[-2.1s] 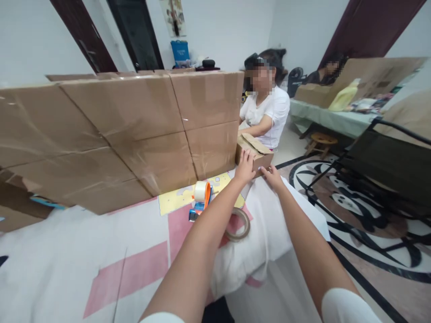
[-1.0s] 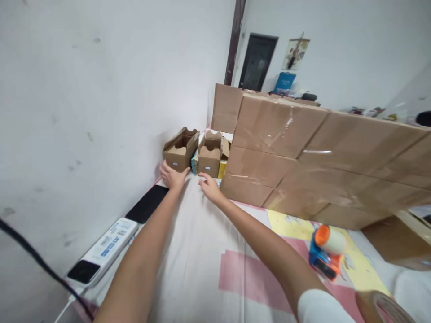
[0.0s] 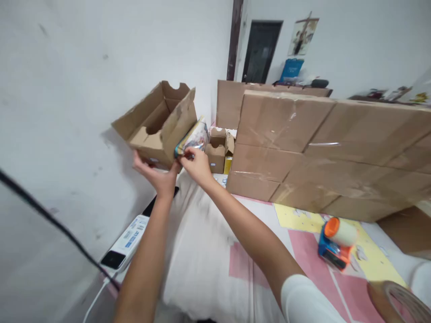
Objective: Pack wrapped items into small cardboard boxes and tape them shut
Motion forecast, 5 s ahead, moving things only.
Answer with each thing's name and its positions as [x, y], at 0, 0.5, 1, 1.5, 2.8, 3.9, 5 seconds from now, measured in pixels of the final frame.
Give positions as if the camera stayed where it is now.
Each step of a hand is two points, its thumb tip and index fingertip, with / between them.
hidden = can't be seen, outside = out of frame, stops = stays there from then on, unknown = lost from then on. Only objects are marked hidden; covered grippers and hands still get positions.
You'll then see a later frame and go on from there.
small cardboard box with printed flap: [211, 166] [248, 196] [272, 210] [285, 236] [295, 234] [294, 235] [301, 247]
blue and yellow snack pouch: [193, 139] [278, 249] [282, 257] outside [293, 231] hidden hidden
right hand: [180, 157]/[182, 159] [246, 264]/[239, 262] [296, 270]/[286, 246] outside/[397, 245] [361, 222]/[349, 204] [337, 243]/[341, 217] [363, 240]/[366, 234]

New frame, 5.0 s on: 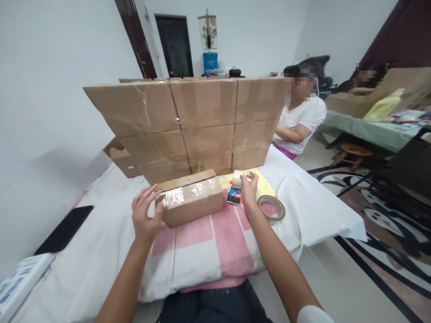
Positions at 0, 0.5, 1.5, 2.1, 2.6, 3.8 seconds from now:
small cardboard box with printed flap: [191, 199] [190, 193] [184, 194] stops
orange and blue tape dispenser: [237, 188] [231, 188] [231, 192] [230, 193] [232, 191] [236, 189]
left hand: [162, 202]/[163, 190] [186, 197]/[184, 188] [230, 209]/[230, 208] [233, 217]/[237, 217] [237, 217]/[240, 215] [237, 204]/[238, 202]
right hand: [242, 175]/[247, 171] [228, 181]/[229, 181] [228, 176]/[234, 186] [237, 172]/[234, 184] [238, 177]/[235, 180] [247, 172]/[238, 180]

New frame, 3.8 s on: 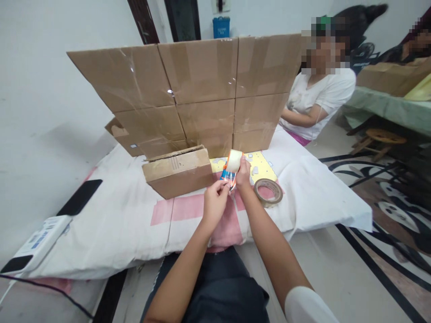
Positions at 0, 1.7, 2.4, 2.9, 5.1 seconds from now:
left hand: [230, 184]/[232, 183] [223, 192]/[215, 186] [222, 193]/[217, 189] [222, 193]/[216, 188] [220, 190]/[215, 186]
right hand: [244, 152]/[235, 162] [231, 157]/[231, 159] stops

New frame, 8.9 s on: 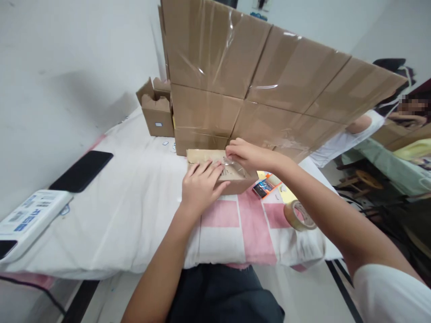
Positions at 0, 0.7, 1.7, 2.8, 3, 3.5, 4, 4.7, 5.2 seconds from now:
small cardboard box with printed flap: [222, 173] [223, 173] [223, 172] [223, 172] [222, 172] [223, 177] [240, 189] [334, 171] [319, 164]
left hand: [228, 181]/[227, 168] [223, 182]/[230, 167] [223, 180]/[231, 161] [228, 180]/[233, 168] [228, 181]/[233, 169] [228, 187]/[238, 172] [235, 202]/[253, 197] [205, 170]/[198, 166] [158, 135]/[135, 126]
right hand: [228, 158]/[230, 164] [228, 159]/[229, 162] [229, 159]/[229, 162] [228, 162]/[230, 160] [228, 157]/[231, 146] [236, 158]/[241, 160] [264, 235]/[271, 186] [325, 179]/[350, 173] [274, 149]/[279, 137]

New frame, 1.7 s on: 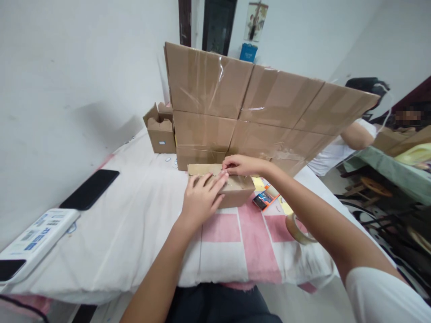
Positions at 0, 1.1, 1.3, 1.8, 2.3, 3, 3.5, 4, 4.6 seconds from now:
small cardboard box with printed flap: [221, 185] [222, 185] [221, 185] [222, 190] [240, 202] [332, 180] [318, 173] stops
small open cardboard box: [161, 129] [161, 129] [161, 129] [161, 129] [161, 129] [161, 129] [161, 129] [151, 120] [146, 123]
yellow snack carton: hidden hidden hidden hidden hidden hidden [177, 137] [177, 137] [170, 128]
left hand: [221, 193]/[228, 175] [226, 193]/[230, 181] [226, 194]/[231, 182] [227, 200]/[235, 185] [233, 214]/[250, 209] [204, 184]/[198, 180] [161, 153]/[141, 145] [165, 144]/[153, 138] [156, 143]/[139, 137]
right hand: [226, 173]/[227, 176] [226, 175]/[228, 174] [225, 171]/[228, 160] [233, 171]/[239, 173] [263, 248]/[266, 197] [324, 188]/[348, 181] [268, 162]/[271, 150] [152, 147]/[152, 136] [170, 133]/[172, 136]

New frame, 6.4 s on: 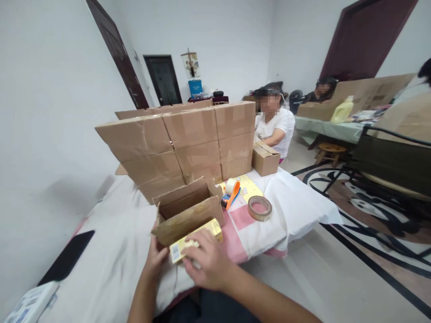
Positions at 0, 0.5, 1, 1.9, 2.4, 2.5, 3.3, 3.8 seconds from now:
yellow snack carton: [196, 240] [168, 247] [180, 213] [175, 220] [178, 217] [178, 217] [181, 217] [186, 214]
right hand: [185, 262]/[179, 253] [195, 244]/[185, 223] [192, 212]/[187, 208] [181, 225]/[178, 215] [181, 225]/[177, 215] [182, 224]/[178, 215] [183, 213]/[179, 205] [219, 195]/[207, 195]

